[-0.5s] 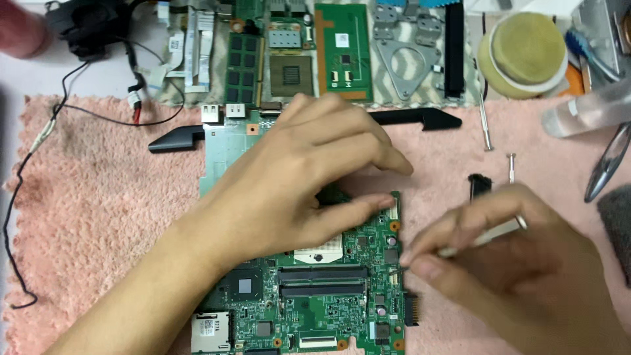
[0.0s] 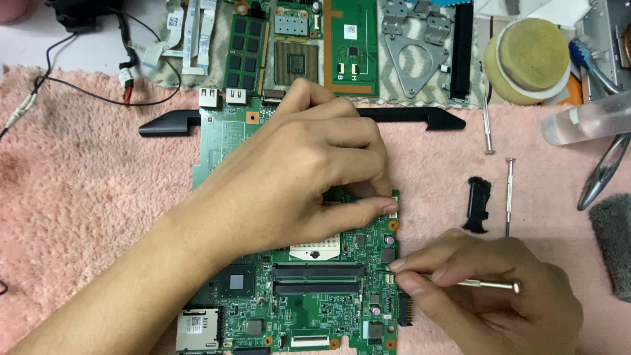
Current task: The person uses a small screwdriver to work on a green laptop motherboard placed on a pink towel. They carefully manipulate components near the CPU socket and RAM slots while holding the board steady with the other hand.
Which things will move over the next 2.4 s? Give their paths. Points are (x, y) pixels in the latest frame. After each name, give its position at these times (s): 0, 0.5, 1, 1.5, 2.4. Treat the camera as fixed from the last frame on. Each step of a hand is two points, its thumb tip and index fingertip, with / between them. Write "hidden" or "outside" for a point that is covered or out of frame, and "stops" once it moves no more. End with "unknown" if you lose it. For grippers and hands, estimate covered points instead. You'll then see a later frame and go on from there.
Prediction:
right hand: (408, 263)/(434, 274) (396, 273)/(425, 283) (396, 276)/(421, 285) (402, 272)/(424, 286) (401, 265)/(422, 282)

